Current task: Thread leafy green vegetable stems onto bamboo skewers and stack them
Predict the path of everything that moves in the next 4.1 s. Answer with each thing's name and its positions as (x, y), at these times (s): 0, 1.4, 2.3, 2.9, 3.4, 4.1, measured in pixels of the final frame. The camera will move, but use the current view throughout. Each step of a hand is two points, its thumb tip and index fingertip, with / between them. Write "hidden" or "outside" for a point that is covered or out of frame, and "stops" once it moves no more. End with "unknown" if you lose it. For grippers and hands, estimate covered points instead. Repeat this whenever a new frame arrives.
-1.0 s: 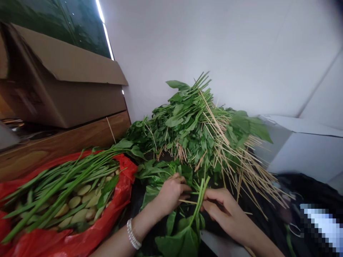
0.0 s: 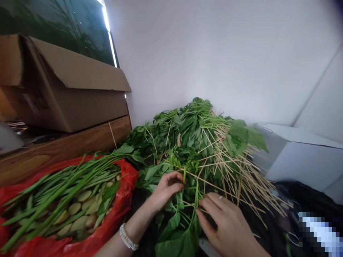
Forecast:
bamboo skewer threaded with leafy greens: (195, 207) (195, 202) (195, 202) (199, 206) (195, 180) (195, 186)
bundle of skewered leafy greens: (190, 132) (198, 88) (195, 99) stops
leafy green stem: (181, 189) (189, 194) (168, 171) (160, 168) (175, 181) (177, 184)
left hand: (184, 186)/(183, 183) (186, 199)/(189, 194) (169, 164)/(168, 164) (160, 159)/(160, 158) (179, 172)/(180, 170) (182, 175)/(182, 172)
right hand: (201, 206)/(201, 210) (212, 98)/(214, 95) (212, 184)/(211, 188) (211, 205)/(208, 212) (207, 189)/(199, 183) (205, 198)/(197, 188)

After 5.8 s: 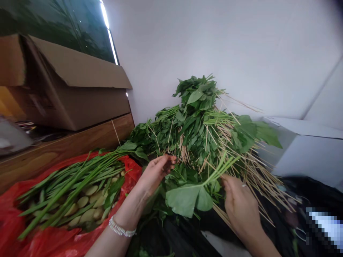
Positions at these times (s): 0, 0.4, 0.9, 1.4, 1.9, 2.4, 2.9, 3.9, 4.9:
bamboo skewer threaded with leafy greens: (214, 176) (236, 171) (229, 172) (222, 173) (223, 174) (233, 173) (236, 174) (215, 187) (192, 186)
leafy green stem: hidden hidden hidden hidden hidden hidden (183, 214) (176, 176) (175, 182)
left hand: (170, 155)/(176, 158) (159, 184)/(161, 186) (133, 207)/(136, 207) (172, 156)/(176, 161) (185, 172)/(184, 178) (169, 178)/(169, 181) (181, 221)/(185, 225) (179, 170)/(178, 166) (180, 176)/(179, 174)
right hand: (226, 185)/(218, 179) (249, 179)/(242, 175) (239, 181)/(232, 177) (234, 182)/(224, 179) (232, 180)/(223, 178) (243, 181)/(235, 178) (243, 180)/(236, 177) (225, 197)/(213, 185) (208, 199)/(198, 188)

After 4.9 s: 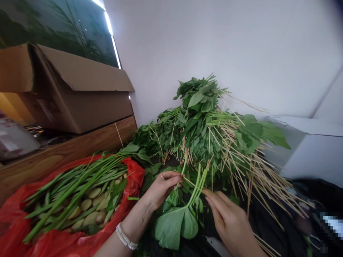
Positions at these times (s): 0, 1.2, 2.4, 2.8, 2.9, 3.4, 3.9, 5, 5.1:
bamboo skewer threaded with leafy greens: (196, 188) (195, 189) hidden (250, 201) (242, 198) (196, 191) stops
leafy green stem: hidden hidden (191, 197) (190, 194) (180, 185) (177, 183) (179, 185) stops
left hand: (183, 178)/(182, 176) (184, 181)/(183, 179) (193, 200)/(194, 198) (191, 199)/(192, 199) (186, 185)/(185, 184) (181, 177)/(179, 176) (184, 178)/(184, 178) (186, 182)/(183, 181) (186, 182)/(183, 182)

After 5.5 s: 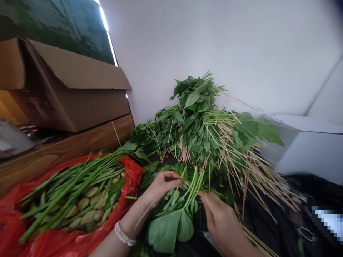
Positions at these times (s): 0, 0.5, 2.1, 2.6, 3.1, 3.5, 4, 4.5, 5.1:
bamboo skewer threaded with leafy greens: (192, 188) (192, 190) hidden (199, 193) (191, 190) (192, 189) (191, 190) (190, 190) (176, 177)
leafy green stem: hidden hidden (187, 203) (176, 176) (179, 178) (180, 178) (180, 179) (184, 184) hidden
left hand: (184, 182)/(182, 181) (186, 184)/(184, 185) (189, 204)/(189, 199) (180, 177)/(179, 175) (183, 181)/(182, 177) (183, 179)/(183, 178) (183, 181)/(182, 180) (187, 188)/(185, 186) (178, 174)/(179, 176)

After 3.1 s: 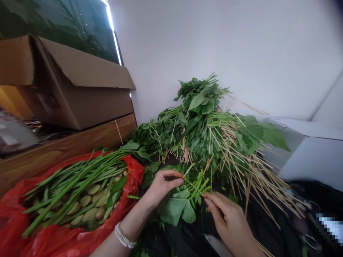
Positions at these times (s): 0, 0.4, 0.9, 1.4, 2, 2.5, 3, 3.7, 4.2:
bamboo skewer threaded with leafy greens: (196, 191) (196, 190) (195, 191) (194, 192) (180, 178) (173, 141) (136, 106) (145, 123) (153, 122)
leafy green stem: (182, 179) (183, 179) (183, 180) (187, 185) hidden hidden hidden hidden hidden
left hand: (186, 182)/(184, 178) (186, 180)/(186, 179) (186, 182)/(184, 181) (189, 189)/(187, 187) (181, 175)/(182, 176) (157, 161)/(178, 167) (159, 161)/(179, 169) (163, 162)/(180, 172) (179, 171)/(183, 183)
right hand: (208, 200)/(201, 198) (208, 199)/(200, 197) (207, 199)/(200, 199) (205, 201)/(197, 200) (223, 198)/(216, 197) (215, 167)/(211, 164) (152, 124)/(154, 120) (153, 133)/(155, 129) (199, 176)/(196, 181)

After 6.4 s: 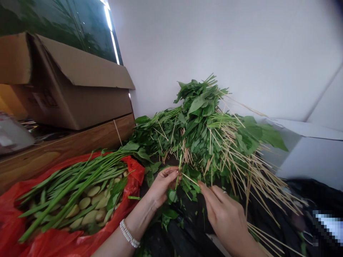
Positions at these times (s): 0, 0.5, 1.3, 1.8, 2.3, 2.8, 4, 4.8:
green stem with a long leaf: (176, 183) (178, 184) (180, 184) (182, 186) (194, 188) (220, 212) (199, 201) (192, 200)
thin bamboo skewer: (198, 185) (198, 187) (199, 187) (199, 190) (203, 186) (224, 181) (214, 183) (205, 186)
left hand: (180, 172)/(179, 169) (183, 174)/(182, 172) (184, 176)/(182, 174) (187, 178)/(184, 180) (184, 177)/(188, 178) (162, 179)/(163, 176) (186, 169)/(186, 165) (188, 174)/(189, 172)
right hand: (209, 196)/(198, 184) (208, 198)/(198, 185) (208, 198)/(199, 187) (206, 198)/(199, 187) (209, 193)/(201, 187) (226, 187)/(220, 181) (218, 190)/(213, 185) (211, 193)/(204, 186)

